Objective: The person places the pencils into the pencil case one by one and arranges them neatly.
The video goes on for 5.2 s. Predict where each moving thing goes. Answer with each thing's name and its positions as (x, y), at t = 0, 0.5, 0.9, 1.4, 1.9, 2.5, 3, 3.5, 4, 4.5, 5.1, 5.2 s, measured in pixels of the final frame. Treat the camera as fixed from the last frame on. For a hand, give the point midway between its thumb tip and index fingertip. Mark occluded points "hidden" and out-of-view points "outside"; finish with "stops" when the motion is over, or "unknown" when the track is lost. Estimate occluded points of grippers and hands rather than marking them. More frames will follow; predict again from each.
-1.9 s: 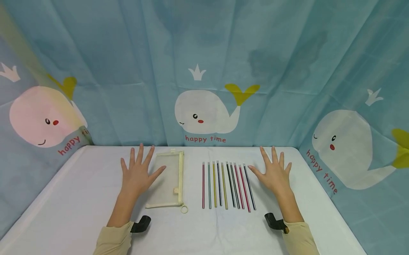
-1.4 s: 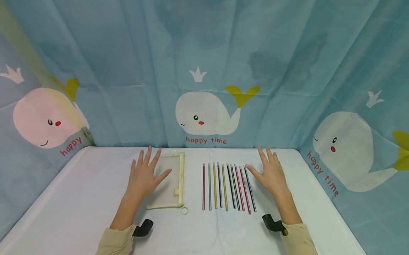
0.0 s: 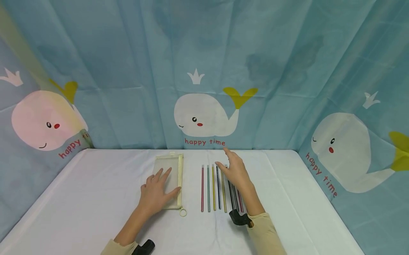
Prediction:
left hand: (170, 179) (173, 188) (175, 194) (176, 193) (174, 193) (175, 193) (174, 193) (174, 193) (173, 191) stops
right hand: (216, 156) (204, 160) (198, 164) (195, 170) (193, 174) (191, 178) (192, 177) (193, 175) (193, 173) (192, 170) stops

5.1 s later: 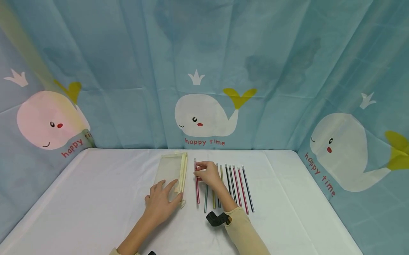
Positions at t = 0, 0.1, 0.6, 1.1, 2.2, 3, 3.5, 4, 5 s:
red striped pencil: (197, 182) (196, 182) (192, 181) (188, 181) hidden (157, 179) stops
right hand: (190, 169) (190, 169) (186, 168) (182, 168) (177, 166) (177, 167) (179, 167) (188, 167) (201, 169)

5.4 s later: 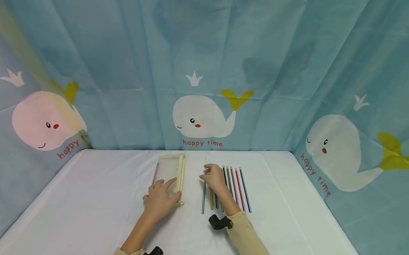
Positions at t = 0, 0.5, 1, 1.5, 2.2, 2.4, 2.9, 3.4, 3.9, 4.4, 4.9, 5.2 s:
teal striped pencil: (204, 191) (203, 190) (200, 190) (200, 190) (200, 188) (200, 188) (200, 186) (198, 185) (194, 184) (190, 183) (185, 182) (183, 182)
right hand: (197, 173) (196, 175) (193, 179) (194, 179) (195, 176) (196, 176) (195, 173) (192, 173) (188, 172) (184, 171) (180, 170) (178, 169)

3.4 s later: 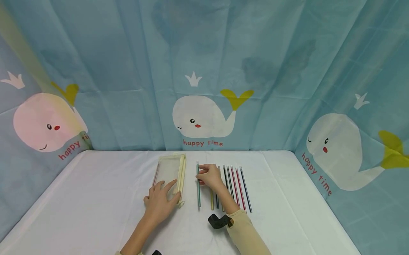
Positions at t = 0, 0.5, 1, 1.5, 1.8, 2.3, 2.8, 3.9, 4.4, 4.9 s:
teal striped pencil: (198, 186) (194, 184) (190, 183) (186, 183) (184, 182) (181, 183) hidden (158, 180) stops
right hand: (193, 173) (188, 172) (184, 171) (180, 170) (179, 169) (177, 169) (175, 169) (184, 168) (195, 168) (203, 169)

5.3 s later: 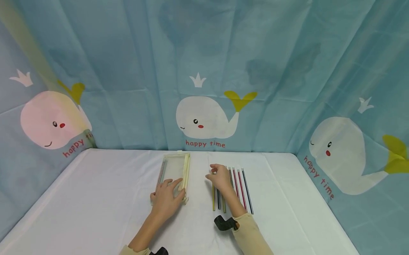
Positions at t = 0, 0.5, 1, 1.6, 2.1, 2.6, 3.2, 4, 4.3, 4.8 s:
yellow striped pencil: (213, 188) (212, 189) (208, 189) (206, 189) (205, 189) (205, 188) (204, 186) (203, 185) (201, 185) (197, 185)
right hand: (205, 172) (204, 174) (201, 178) (200, 180) (201, 178) (200, 177) (199, 175) (197, 173) (195, 173) (192, 173)

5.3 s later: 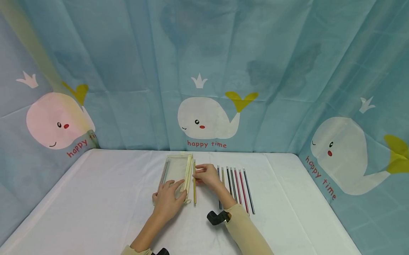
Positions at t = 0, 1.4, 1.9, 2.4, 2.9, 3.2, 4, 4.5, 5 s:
dark blue striped pencil: (219, 174) (219, 174) (219, 174) (219, 174) (219, 174) (219, 174) (215, 191) stops
right hand: (189, 172) (182, 169) (184, 168) (198, 167) (211, 167) (214, 168) (209, 175) (208, 178) (208, 178)

